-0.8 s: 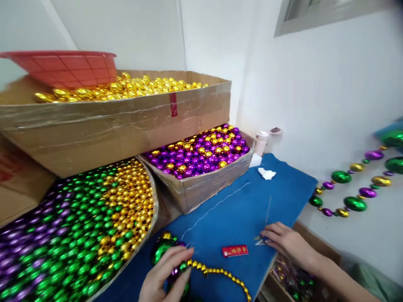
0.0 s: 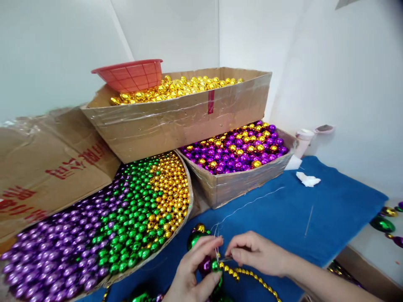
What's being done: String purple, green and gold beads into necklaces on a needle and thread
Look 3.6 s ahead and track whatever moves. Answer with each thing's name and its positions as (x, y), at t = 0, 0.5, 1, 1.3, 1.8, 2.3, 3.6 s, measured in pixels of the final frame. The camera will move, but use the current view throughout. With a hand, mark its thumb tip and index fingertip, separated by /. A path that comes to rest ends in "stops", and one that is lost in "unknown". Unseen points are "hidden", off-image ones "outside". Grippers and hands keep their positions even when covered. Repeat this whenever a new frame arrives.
purple, green and gold bead necklace: (213, 268) (213, 271) (216, 267) (217, 268) (211, 272) (209, 281) outside
pink thread snips: (234, 254) (235, 254) (270, 233) stops
red lighter: hidden hidden (264, 254) (252, 243) (223, 234) (224, 240) (254, 275)
left hand: (219, 272)/(221, 241) (219, 272)/(222, 238) (217, 264)/(217, 231) (217, 266)/(214, 229) (218, 270)/(215, 228) (219, 273)/(216, 229) outside/(214, 295)
right hand: (230, 254)/(227, 262) (234, 246)/(231, 256) (265, 255)/(259, 244) (252, 248)/(247, 247) (215, 249)/(223, 236) (218, 257)/(223, 236) (231, 293)/(223, 281)

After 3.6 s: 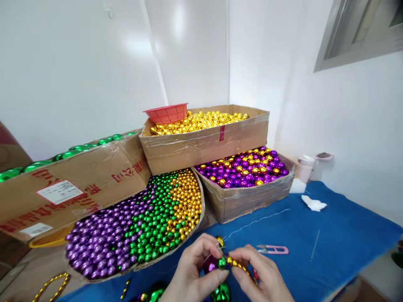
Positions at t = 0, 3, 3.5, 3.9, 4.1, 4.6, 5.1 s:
red lighter: (256, 275) (268, 273) stops
long gold bead strand: (50, 289) (50, 289) (50, 289) (50, 289) (50, 289) outside outside
white thread offcut: hidden (225, 247) outside outside outside outside hidden
left hand: (227, 273)/(222, 261) (212, 245)/(225, 246) unknown

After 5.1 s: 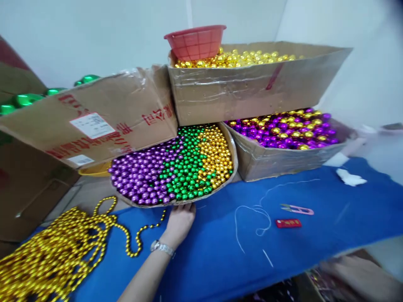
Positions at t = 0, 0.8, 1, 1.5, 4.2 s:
long gold bead strand: (57, 256) (83, 237) (75, 240) (63, 245) (141, 206)
left hand: (190, 212)/(196, 208) (240, 229)/(239, 240) (242, 235)/(241, 247) (228, 229)/(226, 241) unknown
right hand: (322, 278)/(322, 282) (241, 258)/(235, 254) (245, 237)/(234, 225) (245, 223)/(239, 222) (234, 231)/(225, 223)

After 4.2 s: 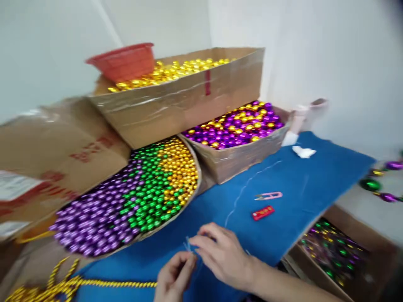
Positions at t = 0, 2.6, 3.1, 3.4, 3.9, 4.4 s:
long gold bead strand: (47, 290) outside outside outside outside outside
right hand: (198, 254)/(190, 247) (272, 212)/(282, 210) (253, 252)/(259, 256) (253, 250)/(258, 254) (254, 258)/(260, 257) (243, 231)/(248, 230)

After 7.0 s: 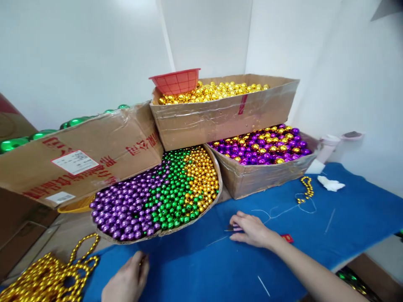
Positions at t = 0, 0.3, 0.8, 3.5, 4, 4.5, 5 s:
pink thread snips: (238, 228) (240, 236) hidden (328, 219) stops
long beading needle: (330, 221) (330, 221) (330, 221) hidden (331, 212) (284, 234) (275, 245)
right hand: (232, 238)/(232, 225) (238, 248)/(236, 243) unknown

